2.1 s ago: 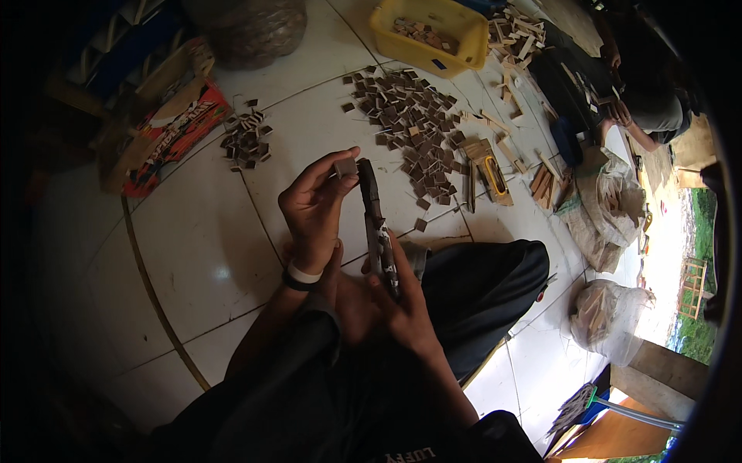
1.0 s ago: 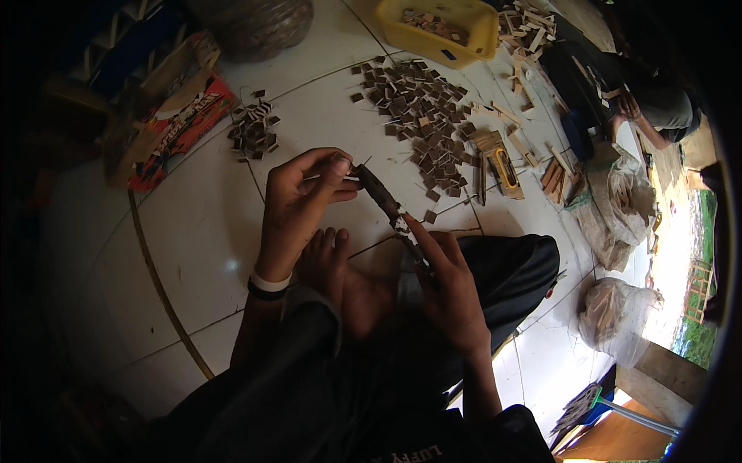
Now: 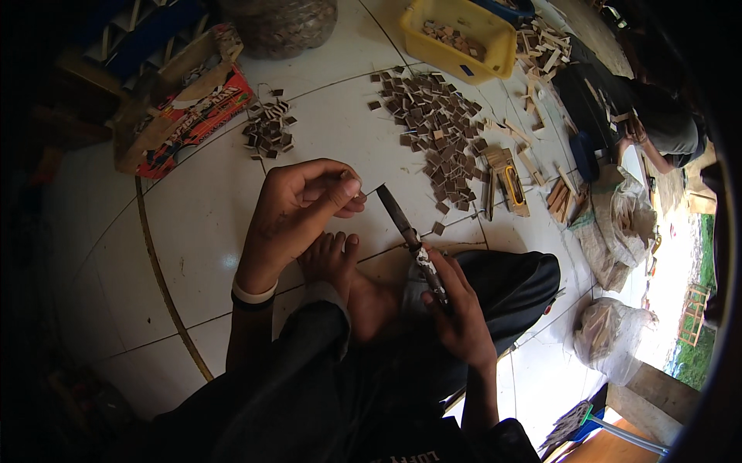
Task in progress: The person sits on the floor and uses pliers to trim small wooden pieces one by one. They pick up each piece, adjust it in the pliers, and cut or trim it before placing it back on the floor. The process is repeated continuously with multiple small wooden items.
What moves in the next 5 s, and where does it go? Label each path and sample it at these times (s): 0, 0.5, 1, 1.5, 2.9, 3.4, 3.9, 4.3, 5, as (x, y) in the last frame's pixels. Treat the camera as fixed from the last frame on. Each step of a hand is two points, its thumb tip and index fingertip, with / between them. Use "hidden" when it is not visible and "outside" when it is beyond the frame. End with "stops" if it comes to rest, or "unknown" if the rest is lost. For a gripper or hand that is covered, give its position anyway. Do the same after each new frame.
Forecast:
metal pliers: (413, 241) (412, 243) (407, 242) (401, 237) (391, 237) (391, 240) (379, 252) (390, 243) (400, 243)
small square wooden piece with wire: (355, 189) (355, 192) (347, 178) (345, 169) (329, 169) (331, 171) (335, 176) (351, 163) (381, 184)
left hand: (357, 180)/(358, 182) (356, 185)/(357, 186) (375, 184)/(375, 157) (356, 167)/(371, 159) (352, 170)/(364, 154) (357, 182)/(370, 159) (341, 203)/(370, 163) (336, 180)/(356, 150) (373, 199)/(381, 170)
right hand: (428, 296)/(425, 245) (426, 295)/(422, 246) (417, 299)/(418, 249) (412, 296)/(413, 244) (406, 295)/(403, 241) (397, 301)/(401, 247) (382, 325)/(386, 263) (385, 316)/(392, 256) (391, 315)/(412, 253)

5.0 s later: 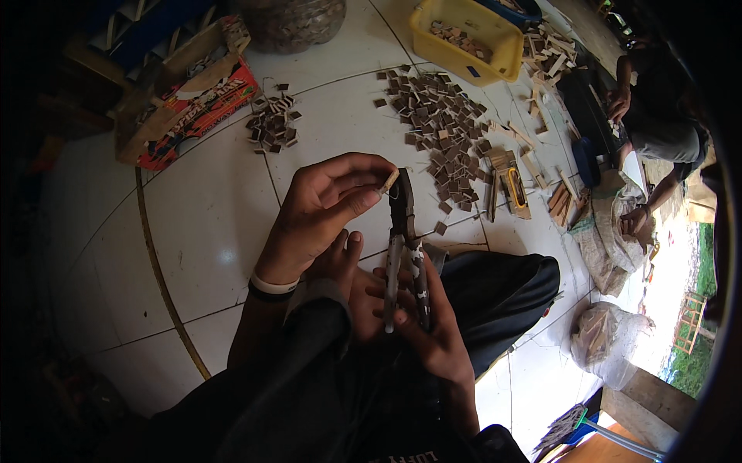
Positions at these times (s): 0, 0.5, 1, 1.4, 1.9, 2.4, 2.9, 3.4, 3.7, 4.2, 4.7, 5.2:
metal pliers: (405, 241) (402, 241) (411, 245) (423, 235) (487, 240) (492, 249) (440, 241) (438, 238) (440, 238) (437, 236) (421, 239) (409, 248)
small square wooden piece with wire: (390, 181) (392, 193) (410, 204) (360, 159) (311, 136) stops
small square wooden piece with wire: (441, 228) (441, 228) (441, 228) (441, 228) (441, 228) (433, 223) (428, 175) (436, 183) (438, 184) (433, 184) (414, 182) (389, 197)
left hand: (381, 196)/(388, 167) (381, 205)/(393, 178) (395, 211)/(410, 191) (345, 169)/(352, 152) (335, 168)/(339, 162) (436, 219)/(442, 218) (411, 170)/(415, 161) (423, 178)/(429, 169) (425, 179)/(430, 171) (421, 179)/(426, 169) (394, 179)/(430, 172) (374, 204)/(412, 211)
right hand: (394, 314)/(416, 251) (384, 308)/(384, 269) (377, 291)/(378, 284) (405, 271)/(402, 264) (472, 260)/(470, 245) (473, 268)/(469, 251) (422, 279)/(424, 265) (421, 275)/(426, 256) (422, 276)/(434, 250) (420, 278)/(437, 246) (405, 285)/(410, 270) (398, 299)/(407, 253)

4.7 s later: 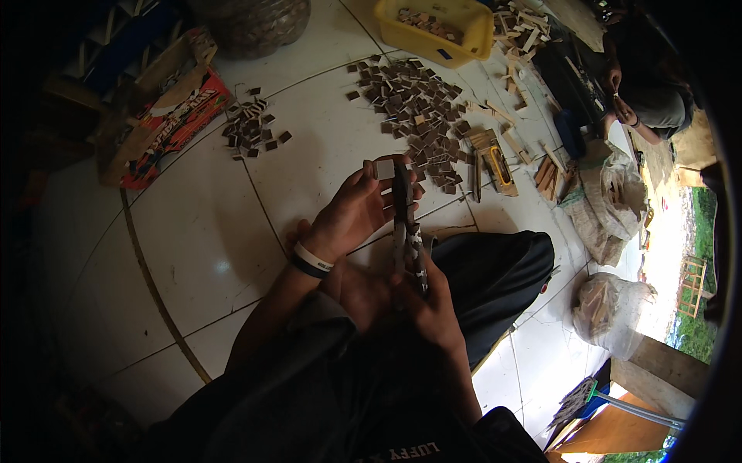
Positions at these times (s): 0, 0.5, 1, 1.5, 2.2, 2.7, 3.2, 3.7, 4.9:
metal pliers: (406, 227) (393, 237) (388, 246) (404, 228) (388, 222) (389, 228) (389, 231) (390, 230) (391, 238)
small square wooden piece with wire: (385, 169) (359, 187) (361, 202) (393, 173) (372, 169) (373, 174) (360, 172) (363, 170) (367, 176)
left hand: (369, 170)/(407, 159) (350, 196)/(391, 199) (334, 200)/(379, 220) (406, 191)/(402, 152) (376, 176)/(384, 154) (375, 181)/(382, 159) (355, 164)/(360, 154) (357, 161)/(363, 153) (367, 170)/(372, 162)
right hand: (394, 275)/(398, 259) (389, 290)/(393, 243) (396, 289)/(398, 237) (401, 277)/(416, 224) (391, 281)/(404, 221) (385, 276)/(403, 222) (390, 275)/(401, 222) (389, 275)/(400, 224) (398, 285)/(401, 231)

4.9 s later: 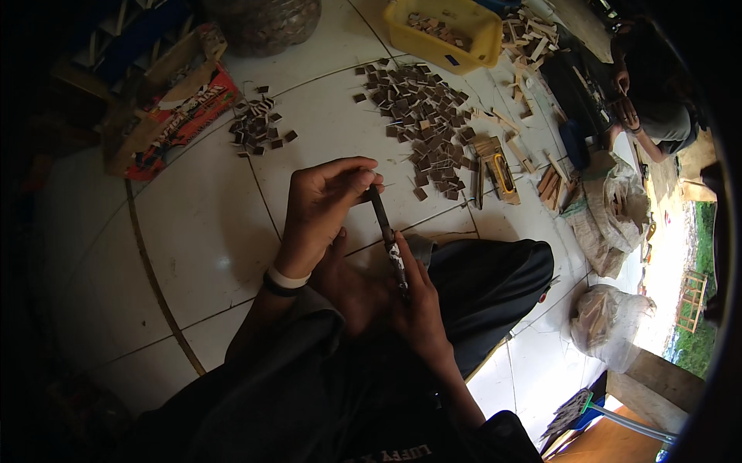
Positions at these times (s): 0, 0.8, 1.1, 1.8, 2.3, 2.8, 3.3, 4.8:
metal pliers: (391, 241) (400, 236) (399, 237) (401, 239) (400, 239) (399, 242) (403, 245) (409, 247)
small square wooden piece with wire: (369, 178) (368, 179) (373, 180) (371, 181) (369, 182) (367, 177) (377, 173) (387, 183)
left hand: (369, 172)/(375, 164) (367, 169)/(371, 167) (369, 170)/(374, 168) (367, 168)/(373, 167) (365, 167)/(372, 166) (384, 179)/(391, 165) (387, 179)/(399, 173) (391, 194)/(398, 174)
right hand: (396, 287)/(401, 234) (401, 279)/(412, 235) (398, 280)/(410, 235) (398, 279)/(412, 233) (398, 280)/(412, 233) (396, 282)/(410, 234) (389, 298)/(386, 264) (405, 295)/(412, 259)

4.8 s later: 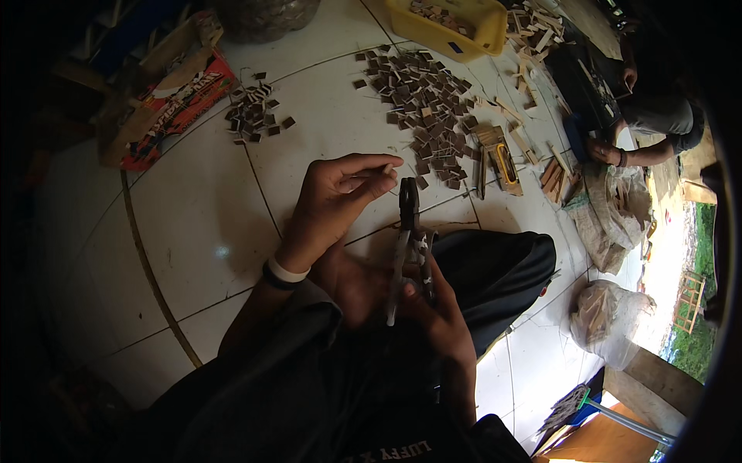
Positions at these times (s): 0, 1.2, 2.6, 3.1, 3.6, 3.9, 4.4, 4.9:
metal pliers: (409, 237) (401, 235) (422, 214) (404, 214) (406, 213) (404, 214) (396, 213) (396, 216)
small square wooden piece with wire: (388, 169) (391, 180) (287, 59) stops
small square wooden piece with wire: (422, 183) (422, 183) (379, 135) (384, 153) (384, 154) (381, 153) (369, 152) (370, 154)
left hand: (392, 181)/(399, 161) (394, 194)/(404, 169) (380, 143)/(379, 124) (380, 161)/(384, 139) (379, 162)/(383, 140) stops
right hand: (405, 286)/(412, 249) (371, 284)/(376, 276) (402, 261)/(402, 243) (385, 263)/(386, 246) (387, 261)/(390, 243) (385, 260)/(396, 235) (381, 265)/(401, 220) (379, 267)/(397, 223)

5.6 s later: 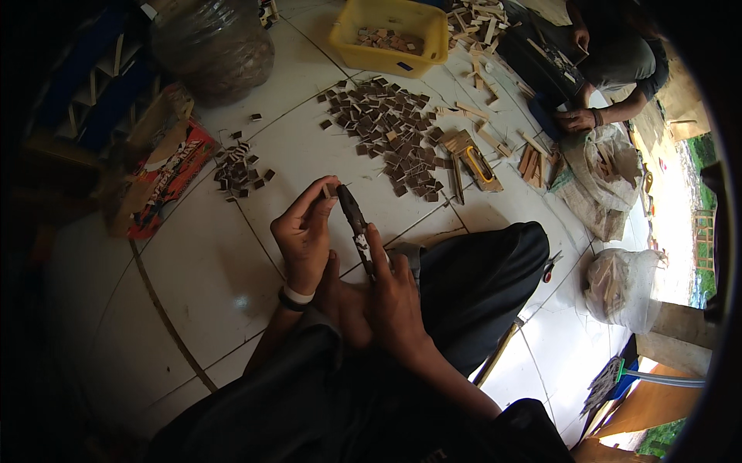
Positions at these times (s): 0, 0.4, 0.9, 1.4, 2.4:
metal pliers: (362, 235) (363, 235) (380, 238) (375, 242) (367, 243)
left hand: (328, 198)/(329, 177) (330, 196)/(331, 178) (318, 186)/(326, 177) (323, 188)/(331, 182) (314, 189)/(323, 181)

